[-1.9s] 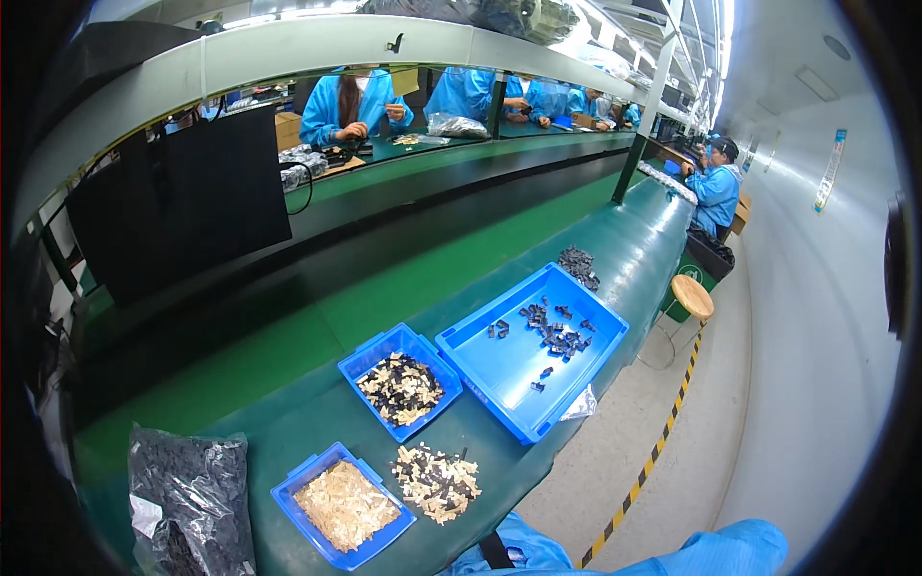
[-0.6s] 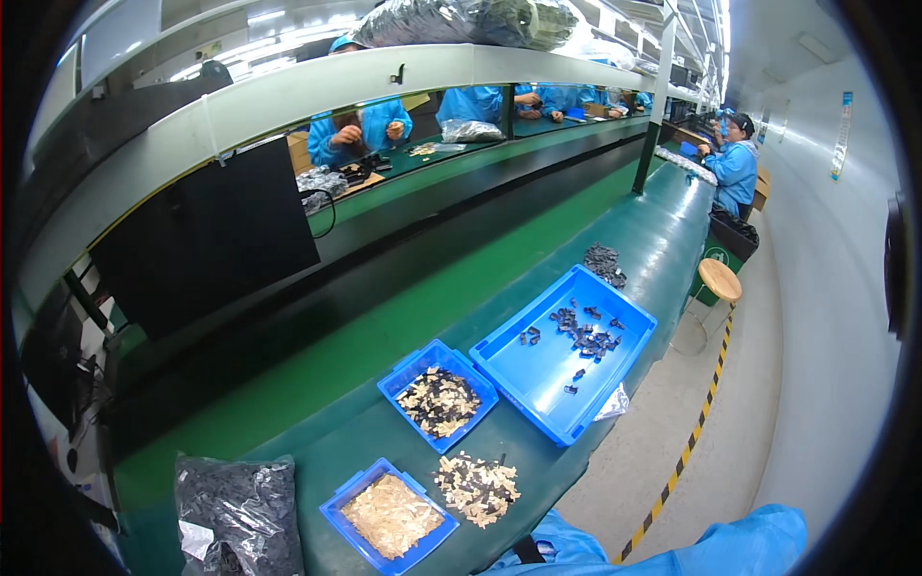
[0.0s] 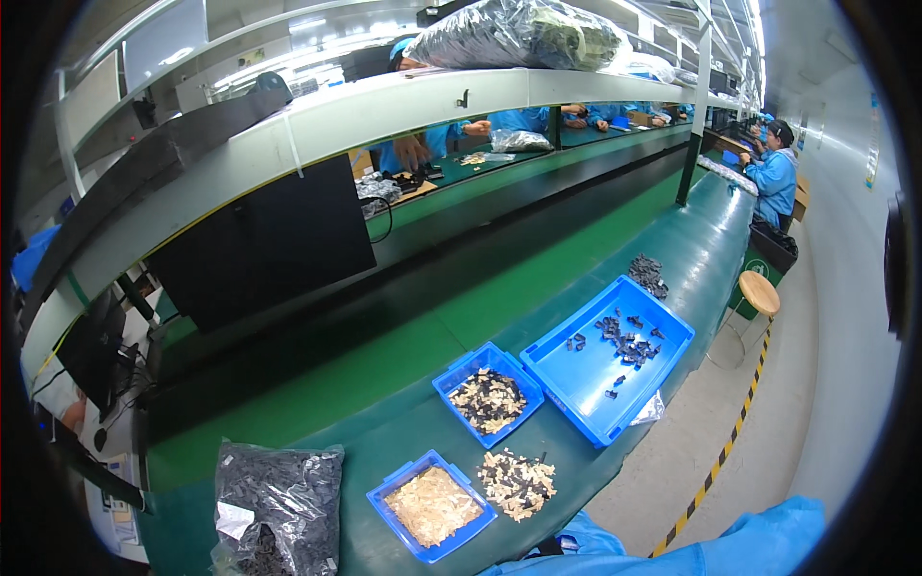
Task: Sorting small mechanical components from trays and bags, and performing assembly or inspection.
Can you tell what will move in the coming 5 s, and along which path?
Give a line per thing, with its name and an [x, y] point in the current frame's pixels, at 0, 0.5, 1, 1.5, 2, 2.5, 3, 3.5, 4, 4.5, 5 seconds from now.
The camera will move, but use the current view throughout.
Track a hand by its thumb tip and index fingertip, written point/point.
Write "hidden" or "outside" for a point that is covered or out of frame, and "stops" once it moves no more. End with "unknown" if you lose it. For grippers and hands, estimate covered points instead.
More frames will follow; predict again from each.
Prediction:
small blue parts bin: [487, 393] [487, 393] [487, 393] [487, 393] [486, 390] [470, 394] [471, 405] [472, 398] [484, 352] [469, 187] [469, 187]
small blue bin of beige paper scraps: [431, 505] [431, 505] [431, 505] [431, 505] [418, 513] [408, 515] [408, 516] [411, 514] stops
heap of black and beige adhesive pieces: [487, 400] [487, 400] [487, 400] [487, 400] [486, 399] [481, 406] [508, 449] [511, 463] stops
left hand: [411, 474]/[409, 457] [391, 570]/[392, 558] outside [385, 529]/[376, 515] [375, 532]/[347, 503] [367, 533]/[345, 507] [368, 534]/[340, 506] [370, 531]/[343, 503] [375, 533]/[345, 507] stops
right hand: [620, 530]/[618, 528] [621, 550]/[618, 553] [594, 516]/[590, 513] [546, 418]/[541, 402] [513, 372]/[523, 353] [507, 389]/[510, 384] [521, 413]/[524, 410] [532, 402]/[537, 403] [515, 318]/[512, 313] [472, 425]/[462, 418] [484, 436]/[478, 428]

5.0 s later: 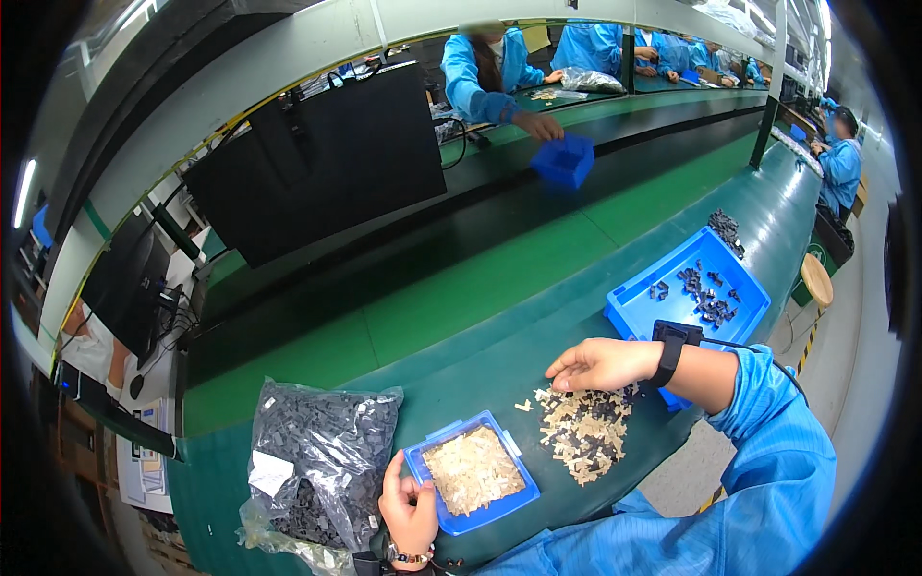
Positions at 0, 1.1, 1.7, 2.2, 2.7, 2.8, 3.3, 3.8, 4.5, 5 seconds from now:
heap of black and beige adhesive pieces: [583, 426] [583, 426] [583, 426] [583, 426] [583, 426] [583, 426] [583, 426] [583, 426] [583, 426] [583, 404]
left hand: [428, 484]/[400, 454] [602, 465]/[590, 331] [599, 459]/[629, 356] [512, 390]/[526, 353] [506, 438]/[502, 391] [446, 429]/[409, 381] [408, 386]/[371, 343] [397, 424]/[358, 381] [427, 395]/[443, 366] [490, 434]/[501, 393]
right hand: [557, 387]/[549, 377] [507, 480]/[499, 477] [492, 467]/[488, 460] [462, 564]/[428, 555] outside outside outside outside [509, 528]/[481, 503] [577, 467]/[608, 383]

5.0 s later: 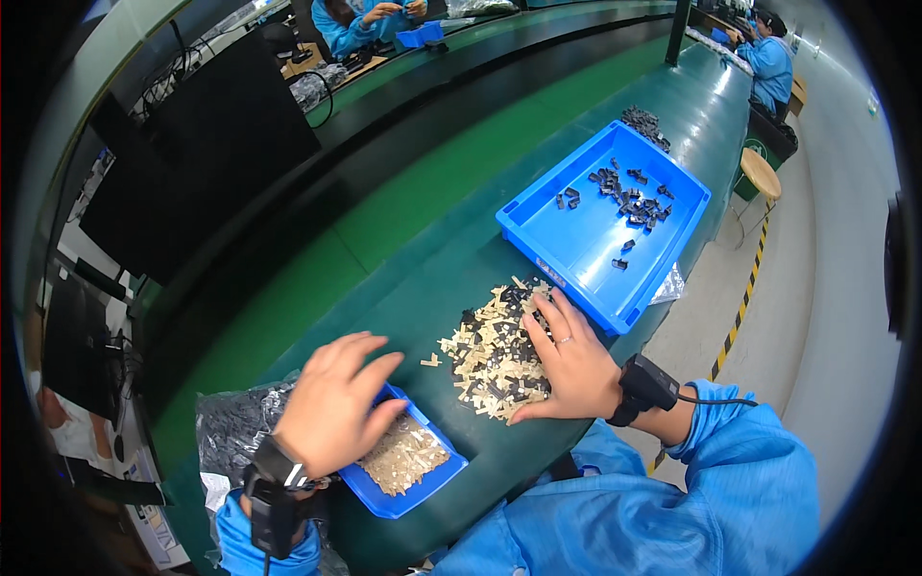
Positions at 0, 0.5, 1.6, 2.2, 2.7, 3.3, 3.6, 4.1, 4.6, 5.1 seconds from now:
heap of black and beige adhesive pieces: [497, 350] [485, 344] [452, 348] [467, 338] stops
small black adhesive piece with beige backing: hidden hidden hidden hidden hidden [496, 333] [537, 344] [443, 369] [332, 390] [359, 413]
left hand: [395, 406]/[392, 358] [459, 411]/[440, 349] [408, 497]/[343, 473] [398, 491]/[336, 464] [399, 486]/[343, 459] unknown
right hand: [516, 419]/[527, 318] [499, 409]/[493, 304] [480, 412]/[452, 327] [467, 422]/[443, 368] [534, 365]/[519, 345] [505, 341]/[501, 338] [538, 344]/[538, 349] [573, 314]/[567, 311] [344, 376]/[331, 373] [367, 408]/[357, 406]

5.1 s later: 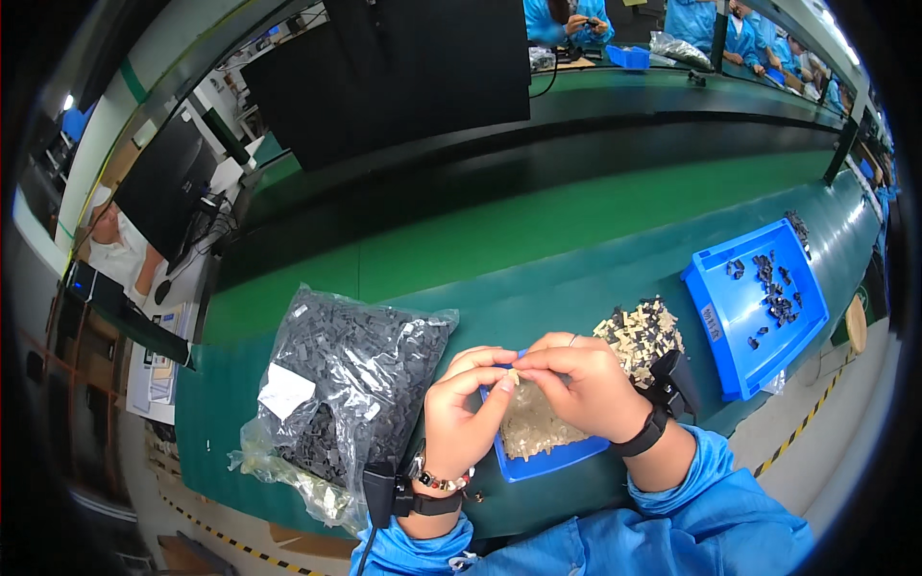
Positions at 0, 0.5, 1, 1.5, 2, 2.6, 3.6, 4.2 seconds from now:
small black adhesive piece with beige backing: [513, 374] [515, 375] [512, 370] [527, 388] [525, 382] [527, 371] [518, 381] [573, 358]
left hand: [507, 381]/[514, 374] [510, 381]/[510, 376] [499, 378]/[496, 375] [517, 396]/[515, 391] [516, 394]/[521, 384] [507, 385]/[506, 383] [508, 384]/[507, 389] [468, 471]/[467, 458]
right hand: [528, 373]/[520, 367] [535, 383]/[528, 372] [554, 404]/[556, 403] [539, 396]/[534, 390] [542, 391]/[532, 386] [551, 379]/[543, 375] [543, 386]/[537, 376] [577, 368]/[581, 367]

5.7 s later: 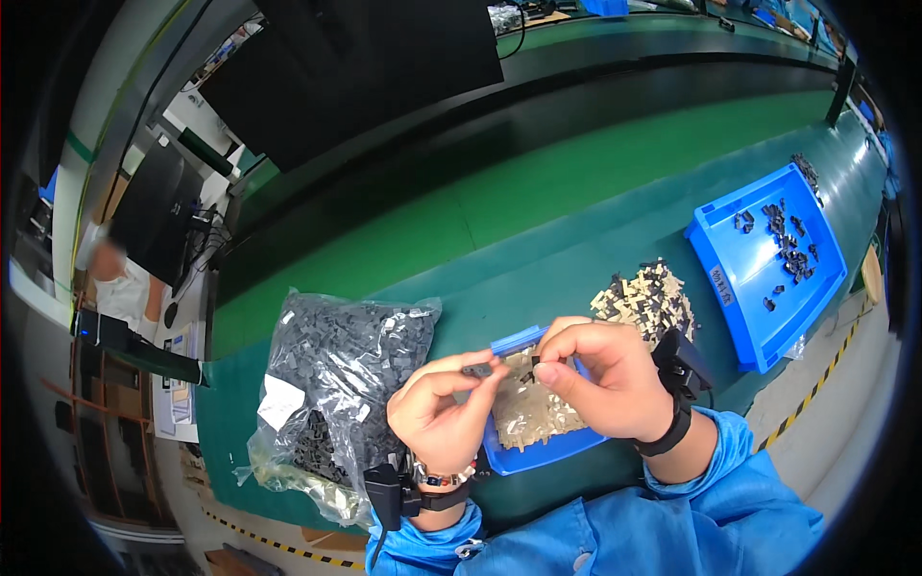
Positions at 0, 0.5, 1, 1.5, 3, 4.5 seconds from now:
small black adhesive piece with beige backing: [534, 361] [518, 366] [521, 366] [515, 369] hidden hidden
small black plastic clip: [483, 370] [490, 372] [504, 372] [507, 377] hidden hidden
left hand: [501, 370]/[484, 380] [483, 376]/[469, 361] [488, 379]/[489, 375] [490, 377]/[493, 373] [490, 406]/[477, 383] [464, 374]/[473, 333]
right hand: [536, 374]/[539, 375] [528, 373]/[532, 368] [526, 381]/[526, 373] [524, 383]/[524, 375] [515, 421]/[491, 398] [595, 344]/[581, 329]

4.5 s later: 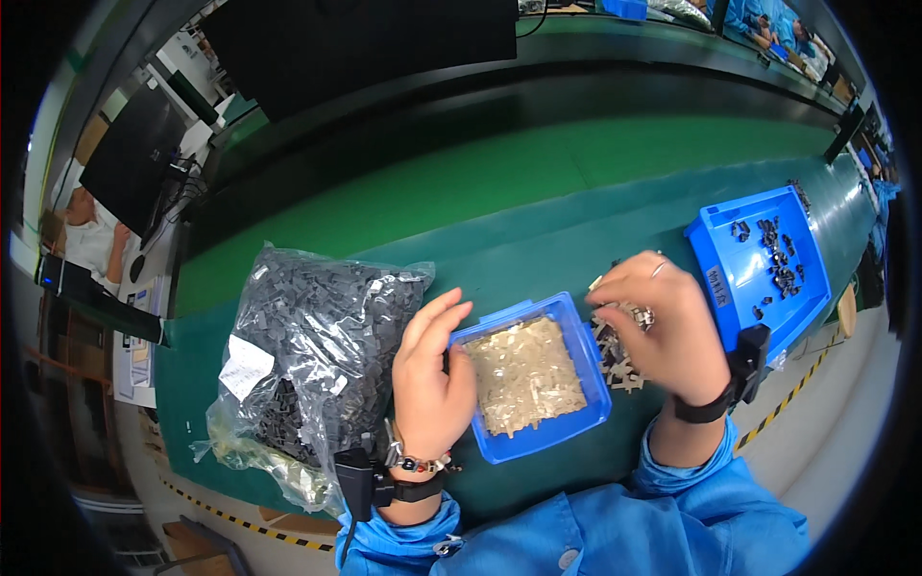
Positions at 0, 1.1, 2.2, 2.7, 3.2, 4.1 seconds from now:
small black adhesive piece with beige backing: hidden [636, 269] [523, 383] [523, 374] [523, 356] [525, 364]
left hand: [455, 348]/[470, 305] [454, 340]/[458, 310] [520, 396]/[518, 402] [518, 388]/[514, 394] [496, 365]/[496, 370] [512, 375]/[514, 371]
right hand: [599, 327]/[588, 310] [634, 270]/[632, 273] [534, 387]/[530, 378] [539, 379]/[532, 370] [553, 365]/[545, 355] [541, 376]/[535, 372]

